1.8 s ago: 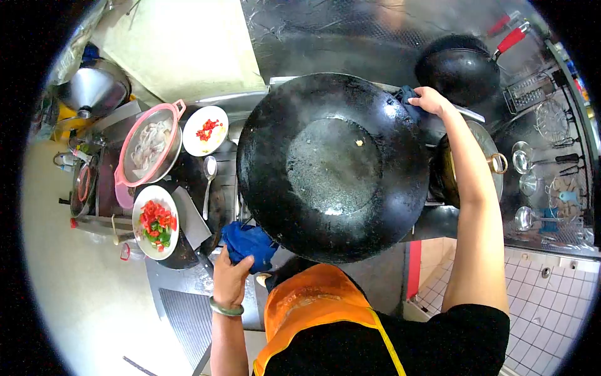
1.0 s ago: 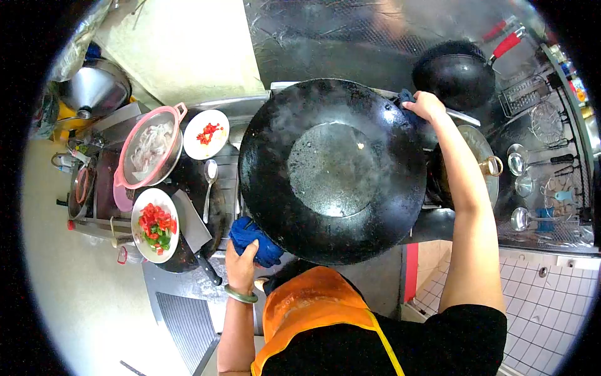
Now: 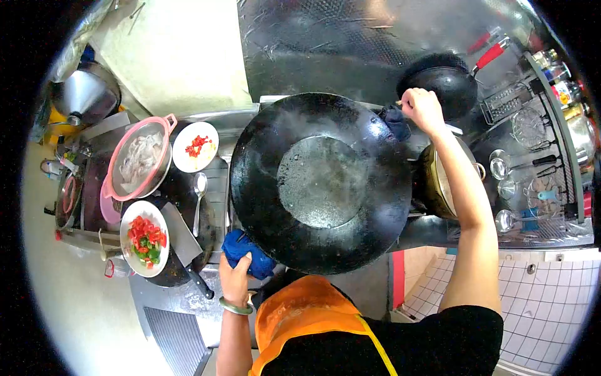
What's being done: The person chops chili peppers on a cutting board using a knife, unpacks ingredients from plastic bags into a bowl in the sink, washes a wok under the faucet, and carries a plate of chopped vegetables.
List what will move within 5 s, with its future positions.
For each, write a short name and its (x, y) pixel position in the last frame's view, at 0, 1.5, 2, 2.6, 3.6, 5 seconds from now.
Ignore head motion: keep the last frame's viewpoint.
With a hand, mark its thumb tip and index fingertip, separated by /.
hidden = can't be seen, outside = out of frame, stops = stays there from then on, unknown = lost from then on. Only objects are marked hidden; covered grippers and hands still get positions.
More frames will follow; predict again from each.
large black wok: (321, 183) (295, 199) (168, 283) (114, 316) (69, 273) (59, 254)
bright blue cloth: (248, 253) (200, 286) (106, 342) (84, 337) (43, 260) (40, 225)
dark gray-blue dishcloth: (394, 123) (404, 127) (294, 207) (132, 265) (78, 274) (91, 268)
left hand: (248, 254)/(240, 242) (191, 289)/(185, 270) (96, 342)/(95, 330) (77, 333)/(79, 328) (39, 256)/(42, 251) (39, 220)/(42, 219)
right hand: (405, 103)/(407, 101) (401, 123)/(399, 125) (283, 200)/(288, 181) (121, 262)/(132, 255) (71, 269)/(79, 264) (86, 263)/(92, 262)

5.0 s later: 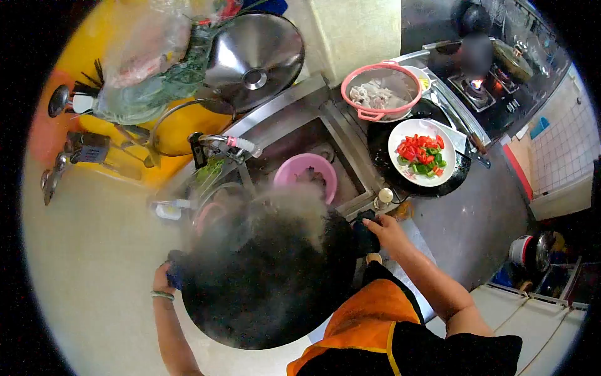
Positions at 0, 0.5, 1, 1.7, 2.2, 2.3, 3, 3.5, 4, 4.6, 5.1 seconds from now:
large black wok: (269, 268) (256, 253) (246, 237) (244, 252) (257, 234) (268, 226) (290, 187) (281, 186) (276, 185) (264, 192) (259, 199)
bright blue cloth: (175, 270) (157, 234) hidden hidden (188, 284) (203, 282) (260, 259) (255, 259) (249, 252) (250, 253) (252, 257)
dark gray-blue dishcloth: (364, 233) (357, 228) (342, 235) (333, 235) (326, 167) (326, 152) (317, 116) (255, 140) (272, 172) (295, 214) hidden
left hand: (172, 263)/(179, 259) (157, 228)/(160, 229) (144, 181)/(151, 186) (136, 219)/(141, 221) (179, 280)/(182, 275) (196, 280)/(196, 273) (253, 260)/(246, 255) (249, 259)/(242, 256) (245, 252)/(239, 249) (247, 252)/(241, 253) (251, 255)/(243, 254)
right hand: (365, 221)/(364, 223) (360, 215)/(356, 223) (346, 222)/(340, 226) (334, 225)/(335, 232) (320, 160)/(333, 160) (321, 148)/(334, 149) (314, 107)/(318, 107) (257, 141)/(251, 133) (258, 158)/(256, 151) (300, 206)/(292, 204) (308, 187)/(298, 182)

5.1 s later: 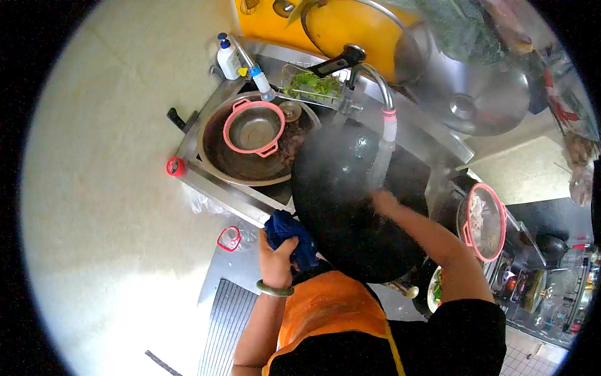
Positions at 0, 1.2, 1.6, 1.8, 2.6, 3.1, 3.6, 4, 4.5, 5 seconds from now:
dark gray-blue dishcloth: hidden (378, 198) (379, 242) (371, 199) (373, 155) (301, 181) (387, 211) (362, 155) (356, 251) (375, 158)
right hand: (365, 201)/(364, 187) (378, 206)/(372, 198) (383, 246)/(380, 242) (372, 205)/(368, 193) (373, 159)/(378, 150) (310, 183)/(302, 173) (391, 217)/(386, 210) (363, 158)/(364, 152) (366, 255)/(356, 244) (372, 165)/(375, 155)

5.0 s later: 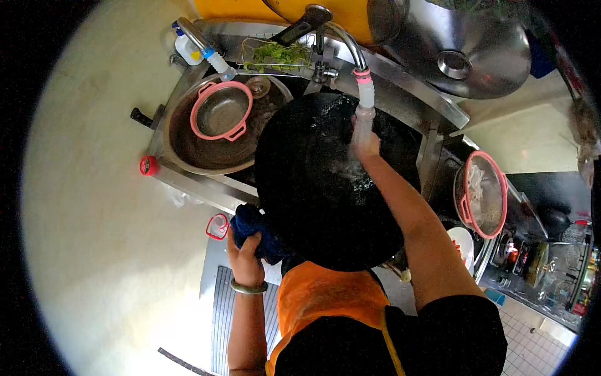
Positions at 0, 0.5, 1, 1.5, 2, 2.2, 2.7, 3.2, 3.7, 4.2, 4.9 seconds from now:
large black wok: (336, 181) (345, 185) (347, 185) (347, 187) (345, 187) (344, 186) (350, 186) (344, 181) (343, 182) (347, 178) (348, 156)
bright blue cloth: (257, 233) (263, 234) (263, 235) (263, 236) (261, 235) (261, 234) (264, 236) (265, 234) (267, 233) (266, 207) (269, 135)
dark gray-blue dishcloth: (357, 127) (317, 223) (373, 156) (381, 151) (373, 147) (373, 149) (403, 141) hidden hidden hidden hidden
left hand: (257, 236)/(247, 215) (260, 234)/(250, 216) (260, 234)/(251, 219) (260, 235)/(250, 219) (259, 235)/(251, 217) (259, 235)/(252, 216) (259, 234)/(250, 219) (259, 234)/(249, 218) (262, 233)/(253, 213) (256, 197)/(255, 178) (260, 101)/(265, 94)
right hand: (355, 135)/(358, 124) (326, 233)/(312, 224) (379, 162)/(373, 147) (388, 130)/(376, 130) (374, 124)/(370, 132) (370, 131)/(373, 136) (399, 137)/(410, 135) (417, 139)/(416, 140) (410, 135)/(412, 134) (407, 142)/(409, 141) (398, 146)/(398, 144)

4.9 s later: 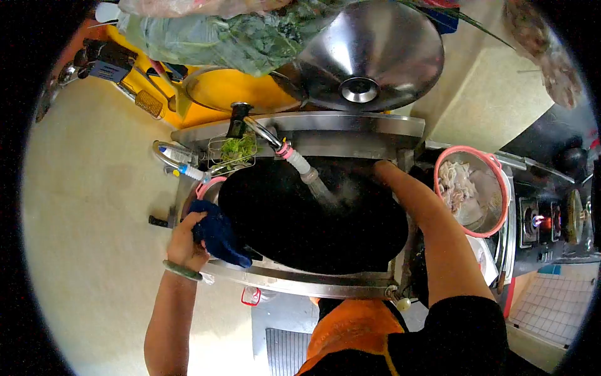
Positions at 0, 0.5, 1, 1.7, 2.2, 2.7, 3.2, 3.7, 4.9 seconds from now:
large black wok: (313, 215) (314, 212) (313, 237) (304, 239) (311, 235) (306, 234) (296, 245) (264, 287) (546, 247)
bright blue cloth: (219, 232) (217, 229) (238, 287) (242, 289) (238, 283) (225, 267) (214, 258) (162, 334) (521, 281)
left hand: (204, 213)/(208, 206) (197, 207)/(205, 205) (229, 280)/(228, 268) (235, 287)/(230, 277) (232, 280)/(229, 271) (218, 256)/(219, 250) (201, 234)/(207, 234) (146, 337)/(151, 325) (530, 282)/(525, 270)
right hand: (378, 179)/(377, 177) (377, 178)/(374, 173) (379, 180)/(373, 172) (297, 156)/(293, 165) (347, 159)/(351, 160) (366, 193)/(368, 189) (349, 216)/(353, 217) (335, 217)/(338, 221) (569, 205)/(570, 209)

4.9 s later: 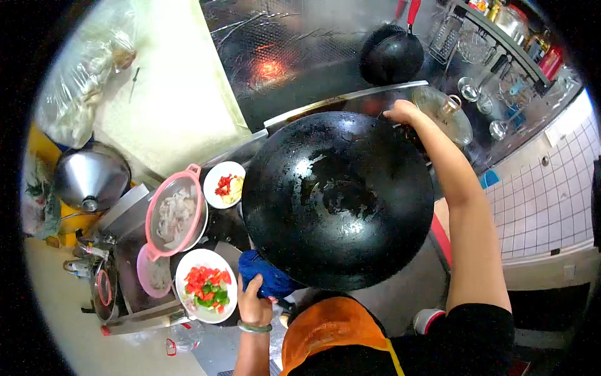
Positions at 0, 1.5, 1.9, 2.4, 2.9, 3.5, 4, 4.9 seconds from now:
large black wok: (338, 200) (326, 171) stops
bright blue cloth: (266, 274) (270, 255) (249, 258) (260, 258) (241, 270) (241, 270) (241, 270) hidden
white plate of chopped red and green peppers: (207, 286) (207, 286) (207, 286) (207, 286) (207, 286) (216, 304) (350, 331) outside
left hand: (258, 276)/(252, 262) (262, 270)/(245, 263) (256, 265)/(234, 259) (278, 270)/(251, 264) (188, 347)/(181, 339) (197, 347)/(195, 339) (223, 319)/(227, 313) (264, 269)/(271, 268)
right hand: (382, 114)/(396, 116) (414, 197)/(409, 189) (410, 196)/(410, 188) (412, 208)/(412, 202) (270, 311)/(271, 310) (246, 323)/(248, 318) (353, 358)/(352, 349) outside

